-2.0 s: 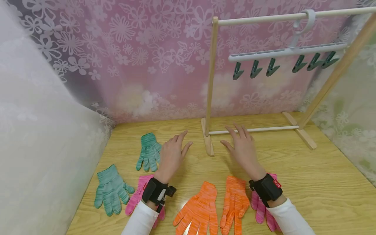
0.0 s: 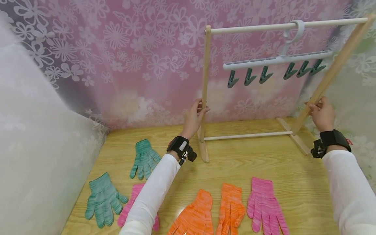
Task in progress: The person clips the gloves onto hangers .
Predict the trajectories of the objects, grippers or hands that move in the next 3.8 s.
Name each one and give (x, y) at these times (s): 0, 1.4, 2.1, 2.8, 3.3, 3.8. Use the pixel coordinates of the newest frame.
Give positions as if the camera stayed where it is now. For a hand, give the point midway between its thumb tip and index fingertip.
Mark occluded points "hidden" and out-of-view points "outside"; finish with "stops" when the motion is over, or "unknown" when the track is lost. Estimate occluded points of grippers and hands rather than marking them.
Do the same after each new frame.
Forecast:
wooden rack with white rails: (275, 27) (265, 28) (250, 29) (236, 30) (227, 32) (218, 33)
pale blue hanger with green clips: (281, 59) (272, 61) (257, 62) (245, 64) (237, 65) (229, 66)
left hand: (211, 105) (202, 106) (191, 108) (180, 110) (173, 111) (166, 112)
right hand: (312, 103) (303, 104) (295, 105) (285, 106) (279, 106) (273, 108)

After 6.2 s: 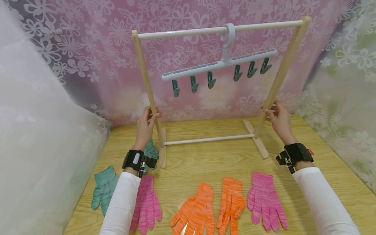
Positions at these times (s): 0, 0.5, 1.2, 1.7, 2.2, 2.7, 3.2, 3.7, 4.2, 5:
green knit glove: (150, 151) (150, 151) (150, 151) (150, 151) (136, 159) (133, 166) (134, 170) (138, 164) (139, 163) (131, 159)
left hand: (162, 111) (157, 121) (146, 132) (150, 141) (153, 152) (153, 158) (153, 159) (141, 147) (143, 151) (141, 136)
right hand: (267, 105) (273, 111) (223, 109) (182, 94) (176, 86) (180, 89) (182, 90) (183, 92) stops

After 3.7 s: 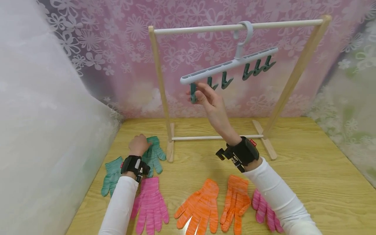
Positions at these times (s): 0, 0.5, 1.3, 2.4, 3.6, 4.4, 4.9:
green knit glove: (153, 155) (153, 154) (152, 148) (178, 142) (188, 133) (190, 129) (191, 128)
left hand: (150, 142) (152, 145) (151, 131) (181, 120) (190, 112) (191, 108) (190, 106)

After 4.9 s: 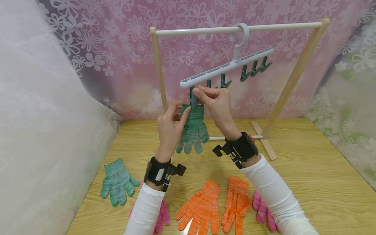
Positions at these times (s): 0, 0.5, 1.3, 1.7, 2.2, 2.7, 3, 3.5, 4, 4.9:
green knit glove: (193, 129) (193, 129) (194, 126) (192, 125) (191, 125) (191, 124) (191, 119) stops
left hand: (191, 107) (192, 104) (189, 102) (189, 107) (187, 110) (184, 114) (182, 117) (178, 119) (171, 121) (145, 142)
right hand: (197, 88) (197, 89) (196, 91) (197, 94) (197, 103) (200, 102) (205, 105) (214, 87) (212, 85) (211, 85)

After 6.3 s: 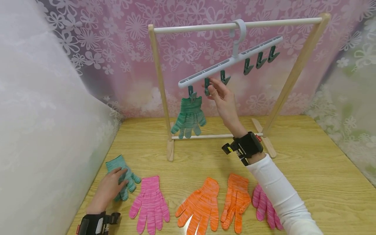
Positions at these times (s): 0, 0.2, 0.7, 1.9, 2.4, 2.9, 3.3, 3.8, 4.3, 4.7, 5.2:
light green knit glove: (122, 177) (126, 175) (138, 166) (154, 158) (153, 158) (153, 158) (153, 157) (153, 156) (151, 156) (154, 153) (164, 147)
left hand: (131, 175) (134, 173) (146, 165) (165, 158) (153, 138) (154, 147) (156, 145) (158, 140) (158, 136) (163, 132) (175, 129)

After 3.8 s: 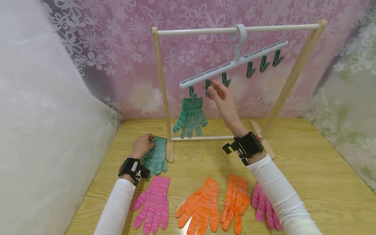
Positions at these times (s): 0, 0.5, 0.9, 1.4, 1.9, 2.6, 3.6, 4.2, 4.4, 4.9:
light green knit glove: (155, 156) (154, 156) (157, 152) (169, 145) (189, 139) (206, 127) (211, 118) (212, 116) (209, 112) (206, 113)
left hand: (158, 141) (159, 137) (164, 133) (176, 130) (193, 121) (205, 108) (206, 100) (203, 98) stops

